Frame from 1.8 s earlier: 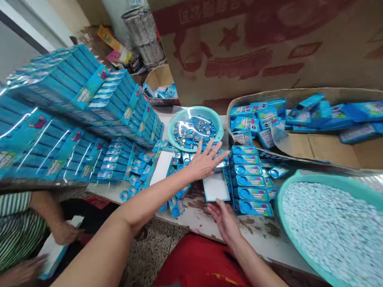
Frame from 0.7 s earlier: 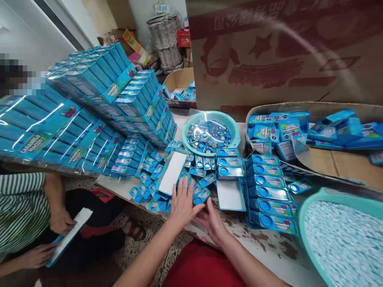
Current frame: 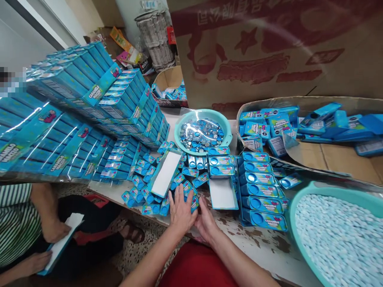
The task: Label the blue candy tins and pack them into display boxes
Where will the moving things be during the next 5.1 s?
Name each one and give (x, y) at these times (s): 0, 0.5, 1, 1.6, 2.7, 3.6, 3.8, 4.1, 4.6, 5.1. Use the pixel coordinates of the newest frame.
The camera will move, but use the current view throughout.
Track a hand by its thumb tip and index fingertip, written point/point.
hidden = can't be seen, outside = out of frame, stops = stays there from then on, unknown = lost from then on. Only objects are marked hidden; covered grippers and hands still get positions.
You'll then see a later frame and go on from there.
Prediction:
blue display box with white inside: (166, 174) (166, 174) (166, 174) (166, 174) (169, 165) (212, 236) (210, 234) stops
bunch of blue candy tins: (190, 195) (197, 213) (195, 210) (227, 188) (226, 191) stops
bunch of blue candy tins: hidden hidden hidden hidden hidden (156, 207) (157, 208) (139, 227) (171, 203) (171, 202)
left hand: (196, 206)/(193, 190) (200, 226)/(202, 201) (198, 222)/(202, 201) (224, 204)/(225, 172) (170, 179)/(166, 178) (149, 209)/(139, 204) (154, 200)/(145, 203) (140, 229)/(132, 221) (173, 210)/(169, 198) (180, 205)/(167, 189)

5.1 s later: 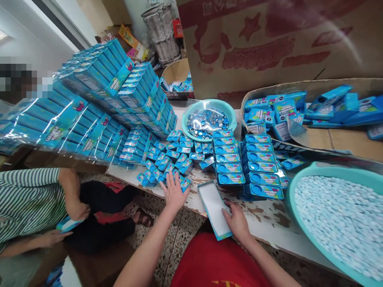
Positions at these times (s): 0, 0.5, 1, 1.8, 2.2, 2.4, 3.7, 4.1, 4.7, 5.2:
blue display box with white inside: (215, 210) (216, 211) (212, 210) (208, 202) stops
bunch of blue candy tins: (180, 183) (184, 188) (181, 189) (200, 179) (205, 182) (202, 183) stops
bunch of blue candy tins: hidden hidden hidden hidden hidden hidden (172, 177) (173, 177) (178, 174) (213, 209)
left hand: (188, 185)/(176, 172) (188, 194)/(181, 178) (190, 195)/(180, 174) (206, 195)/(198, 169) (209, 196)/(209, 173) (204, 195)/(204, 181) (179, 180)/(173, 166) (182, 183)/(174, 168) (184, 181)/(179, 163) (212, 224)/(211, 195)
right hand: (225, 209)/(223, 204) (229, 215)/(227, 209) (227, 216)/(222, 209) (222, 208)/(219, 198) (223, 209)/(214, 188) (219, 203)/(213, 183) (213, 194)/(211, 181) (212, 194)/(213, 180) (215, 196)/(215, 184) (221, 213)/(216, 203)

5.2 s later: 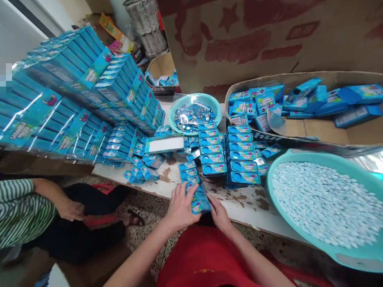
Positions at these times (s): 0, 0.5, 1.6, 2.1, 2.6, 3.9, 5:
blue display box with white inside: (194, 194) (194, 192) (240, 160) stops
blue display box with white inside: (165, 144) (165, 144) (165, 144) (165, 144) (165, 144) (178, 190) (184, 193)
bunch of blue candy tins: (199, 199) (199, 200) (243, 168) stops
left hand: (197, 213)/(196, 186) (201, 207)/(205, 185) (180, 206)/(180, 189) (143, 214)/(167, 201) (147, 199)/(162, 192) (172, 194)/(177, 192) (146, 173)/(133, 168)
right hand: (208, 203)/(203, 194) (209, 205)/(204, 193) (232, 221)/(225, 213) unknown

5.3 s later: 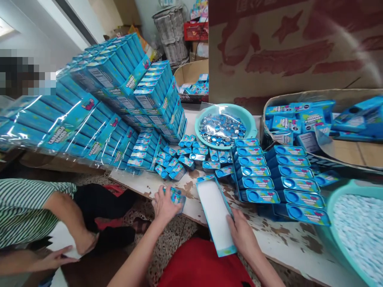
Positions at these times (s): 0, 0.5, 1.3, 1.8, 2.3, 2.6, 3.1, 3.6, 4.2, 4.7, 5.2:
bunch of blue candy tins: (175, 197) (187, 197) (179, 190) (177, 195) (216, 190) (217, 195) (211, 189) stops
bunch of blue candy tins: hidden hidden hidden hidden hidden (175, 173) (172, 170) (184, 181) (180, 181) (183, 176) (193, 236)
left hand: (178, 201)/(171, 185) (187, 208)/(188, 186) (176, 204)/(185, 188) (177, 202)/(177, 180) (218, 204)/(223, 175) (220, 205)/(220, 171) (180, 176)/(180, 163) (186, 183)/(181, 169) (167, 179)/(169, 174) (189, 184)/(186, 166) (180, 250)/(184, 200)
right hand: (228, 214)/(224, 210) (192, 221)/(190, 205) (171, 196)/(181, 185) (234, 222)/(232, 218) (235, 225)/(227, 220) (226, 221)/(227, 216) (232, 225)/(235, 213) (230, 224)/(230, 213) (230, 223)/(226, 215) (229, 223)/(227, 213) (232, 235)/(229, 217)

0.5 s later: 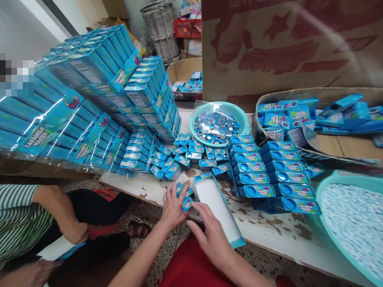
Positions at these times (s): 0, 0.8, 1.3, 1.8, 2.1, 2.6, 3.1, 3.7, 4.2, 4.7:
blue display box with white inside: (218, 209) (218, 209) (212, 210) (213, 213) (213, 216) (213, 213) (213, 213) (214, 214) (212, 212) (213, 208)
bunch of blue candy tins: (185, 196) (177, 190) (175, 196) (214, 188) (215, 193) (209, 187) stops
bunch of blue candy tins: hidden hidden hidden hidden (173, 173) (169, 170) (181, 181) (177, 181) (180, 175) (195, 237)
left hand: (185, 208)/(186, 185) (174, 205)/(183, 187) (175, 202)/(174, 180) (217, 202)/(221, 172) (219, 203)/(218, 169) (177, 175)/(177, 163) (183, 183)/(178, 168) (164, 180)/(165, 174) (187, 183)/(182, 165) (183, 252)/(184, 200)
right hand: (192, 221)/(190, 205) (168, 197)/(178, 184) (232, 218)/(230, 214) (233, 220)/(226, 216) (225, 218)/(226, 212) (232, 221)/(234, 209) (230, 220)/(228, 210) (229, 219)/(225, 211) (229, 220)/(226, 210) (232, 231)/(227, 214)

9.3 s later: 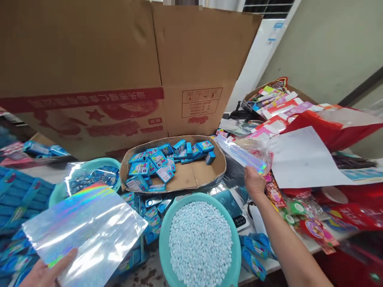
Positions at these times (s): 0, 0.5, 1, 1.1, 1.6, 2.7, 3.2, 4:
holographic label sheet: hidden hidden (89, 258) (84, 264) outside outside outside (106, 254)
stack of holographic sheets: (242, 154) (245, 162) (208, 135) (193, 151) (166, 165) stops
right hand: (246, 171)/(244, 169) (267, 147)/(263, 145) (225, 146)/(226, 149) (213, 154)/(213, 156) outside/(90, 276) outside (96, 240)/(98, 248) (91, 243)/(93, 245)

